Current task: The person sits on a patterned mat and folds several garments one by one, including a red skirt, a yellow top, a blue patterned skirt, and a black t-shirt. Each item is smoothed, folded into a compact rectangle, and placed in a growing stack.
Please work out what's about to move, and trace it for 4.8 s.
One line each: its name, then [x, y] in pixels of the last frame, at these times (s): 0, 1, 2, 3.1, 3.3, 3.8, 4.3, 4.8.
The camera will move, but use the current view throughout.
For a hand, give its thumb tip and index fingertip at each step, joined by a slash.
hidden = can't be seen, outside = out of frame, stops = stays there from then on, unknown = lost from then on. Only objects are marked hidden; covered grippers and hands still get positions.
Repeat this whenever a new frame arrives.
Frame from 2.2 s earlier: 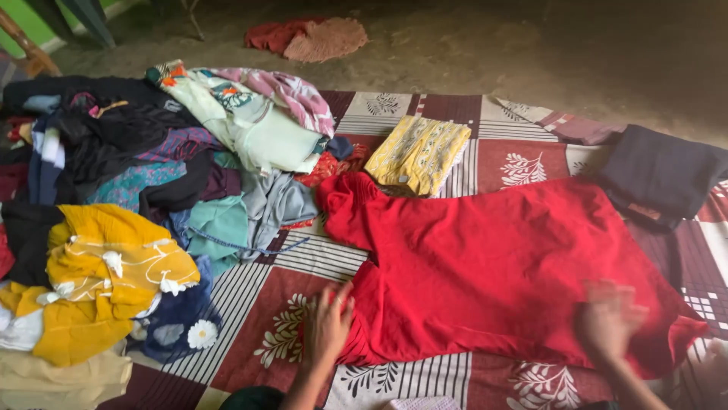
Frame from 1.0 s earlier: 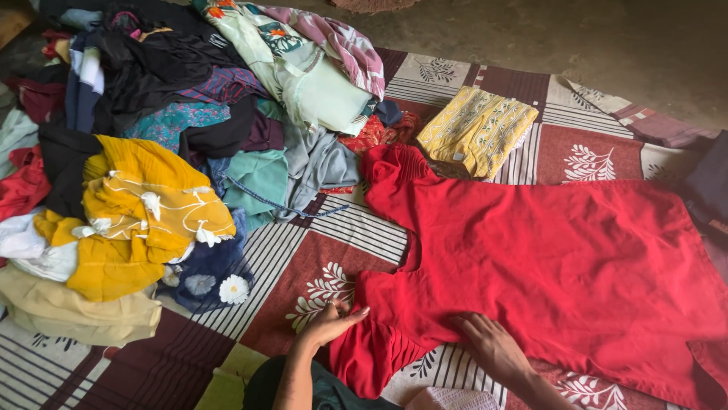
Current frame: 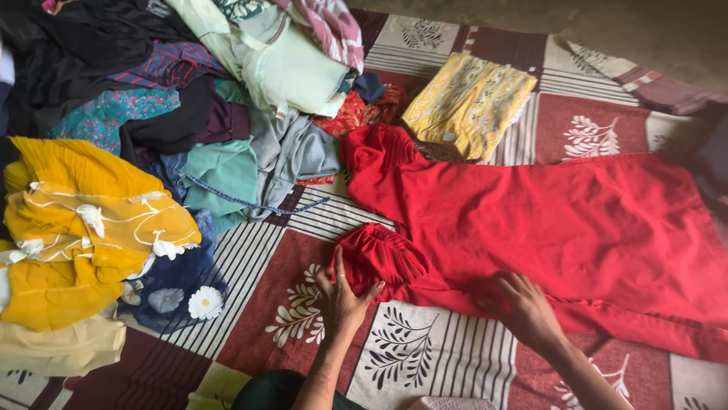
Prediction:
red short-sleeved dress: [529, 237] [530, 232] [522, 270] [514, 269] [529, 266] [522, 264] [513, 262] [521, 268]
left hand: [384, 287]/[336, 249] [352, 263]/[332, 265] [494, 317]/[504, 295] [502, 319]/[497, 306] [521, 310]/[508, 293] [551, 331]/[545, 288] [519, 360]/[513, 317] [514, 363]/[526, 339]
right hand: [483, 303]/[484, 282] [530, 275]/[533, 268] [538, 334]/[539, 310] outside/[721, 336] outside [617, 273]/[641, 251] [645, 309]/[707, 309] outside

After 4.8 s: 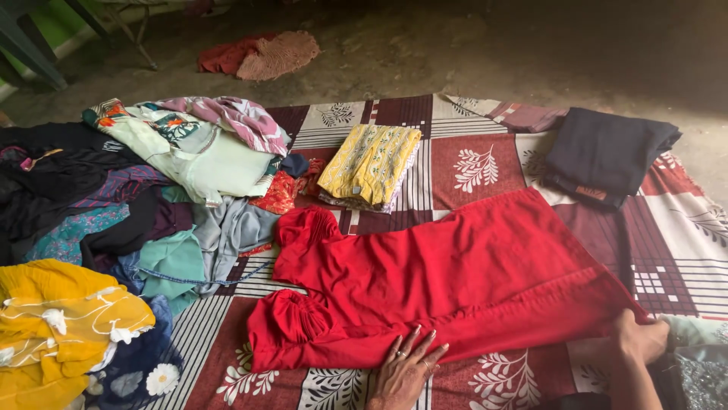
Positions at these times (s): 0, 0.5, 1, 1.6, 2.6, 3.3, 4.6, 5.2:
red short-sleeved dress: [438, 282] [438, 284] [433, 288] [413, 273] [411, 301] [423, 306] [430, 316] [422, 315]
left hand: [435, 369]/[444, 345] [442, 359]/[440, 327] [385, 333]/[376, 299] [343, 304]/[317, 277] [276, 308]/[241, 290] [330, 296]/[295, 273] [410, 321]/[396, 294] [502, 345]/[486, 303]
right hand: [626, 308]/[652, 317] [530, 307]/[557, 287] [430, 340]/[419, 313] [345, 237]/[352, 212] [359, 293]/[345, 270] [454, 248]/[445, 236] [589, 291]/[578, 288] [589, 284]/[616, 291]

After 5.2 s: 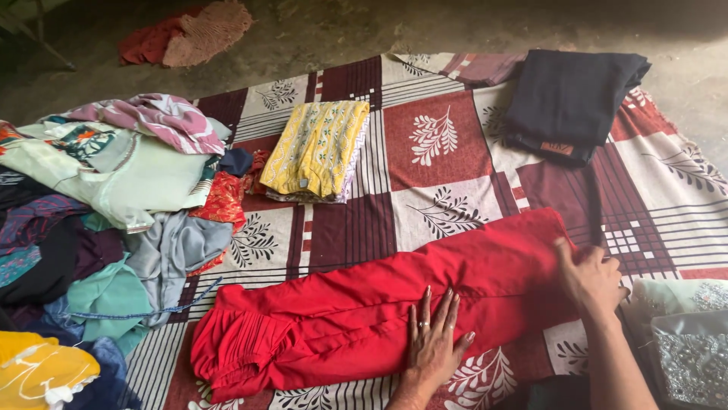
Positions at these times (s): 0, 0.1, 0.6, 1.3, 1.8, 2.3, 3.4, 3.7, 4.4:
red short-sleeved dress: [392, 310] [389, 311] [386, 311] [330, 324] [337, 316] [304, 331] [282, 319] [290, 326] [325, 313]
left hand: [474, 334]/[454, 292] [471, 335]/[453, 294] [459, 329]/[446, 299] [350, 312]/[348, 307] [355, 323]/[335, 299] [334, 331]/[334, 311] [248, 338]/[223, 349] [244, 343]/[250, 344] [296, 374]/[302, 355]
right hand: [561, 251]/[590, 254] [547, 263]/[590, 259] [525, 254]/[545, 236] [415, 310]/[419, 281] [435, 309]/[454, 274] [364, 311]/[371, 276] [248, 305]/[245, 274] [261, 309]/[269, 268] [400, 313]/[391, 299]

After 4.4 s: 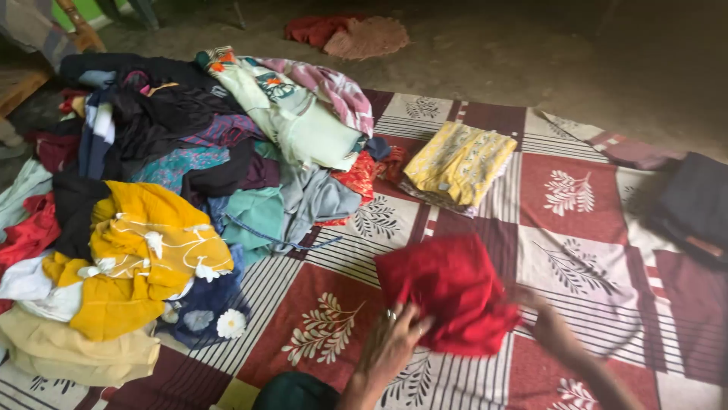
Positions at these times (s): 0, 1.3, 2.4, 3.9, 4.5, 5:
red short-sleeved dress: [446, 293] [441, 301] [439, 302] [467, 156] [466, 145] [466, 145]
left hand: [414, 333]/[430, 318] [445, 368]/[448, 327] [455, 348]/[456, 318] [440, 166]/[424, 143] [425, 238]/[414, 205] [300, 225]/[276, 202]
right hand: [510, 319]/[504, 304] [465, 371]/[457, 322] [468, 344]/[475, 311] [487, 192]/[490, 171] [469, 221]/[463, 196] [342, 223]/[327, 195]

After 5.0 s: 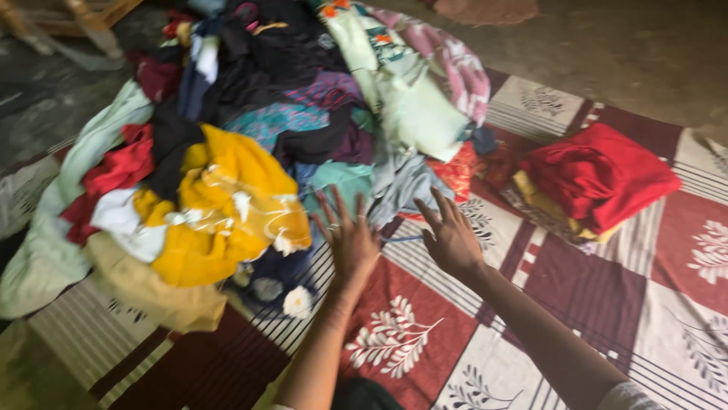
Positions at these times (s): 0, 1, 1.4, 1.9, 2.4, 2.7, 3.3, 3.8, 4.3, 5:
yellow top with white flowers: [225, 207] [471, 298] outside [603, 400] [564, 409] [600, 403] outside outside [566, 342] [575, 345]
left hand: [379, 226]/[359, 195] [532, 253]/[544, 217] outside/[659, 363] [504, 357]/[497, 333] [497, 310]/[476, 292] [540, 302]/[524, 290] outside [690, 373]/[657, 326] [416, 335]/[398, 304] [431, 340]/[441, 329]
right hand: [426, 235]/[417, 200] [528, 260]/[514, 254] outside/[677, 315] [637, 357]/[649, 325] [608, 348]/[628, 325] [673, 337]/[671, 322] outside outside [474, 357]/[481, 329] outside/[528, 394]

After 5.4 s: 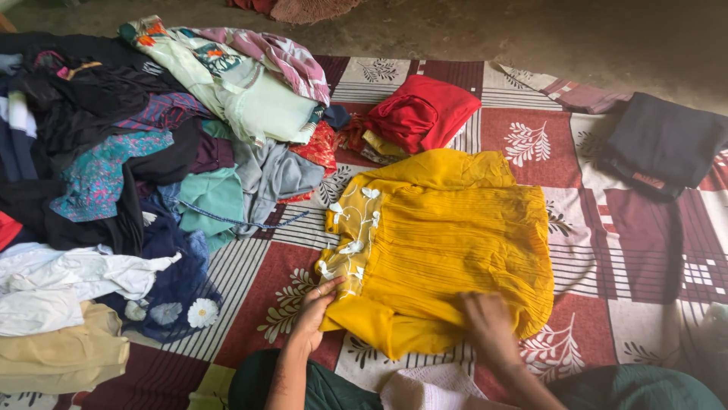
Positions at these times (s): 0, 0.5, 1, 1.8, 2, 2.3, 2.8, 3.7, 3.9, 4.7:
yellow top with white flowers: [444, 251] [445, 249] [446, 239] [452, 238] [459, 257] [464, 259] [460, 259] [466, 258] [464, 256] [453, 249]
left hand: [333, 294]/[345, 280] [342, 305]/[339, 298] [343, 268]/[352, 265] [347, 272]/[329, 265] [344, 302]/[327, 305] [364, 300]/[361, 269] [365, 277]/[368, 267] [369, 302]/[373, 271] [366, 301]/[371, 274] [396, 206]/[379, 179]
right hand: [469, 332]/[462, 291] [543, 335]/[534, 306] [557, 312]/[533, 299] [550, 288]/[548, 290] [565, 320]/[573, 302] [498, 321]/[512, 278] [430, 311]/[429, 308] [487, 285]/[488, 279] [515, 267]/[505, 268] [515, 218]/[517, 196]

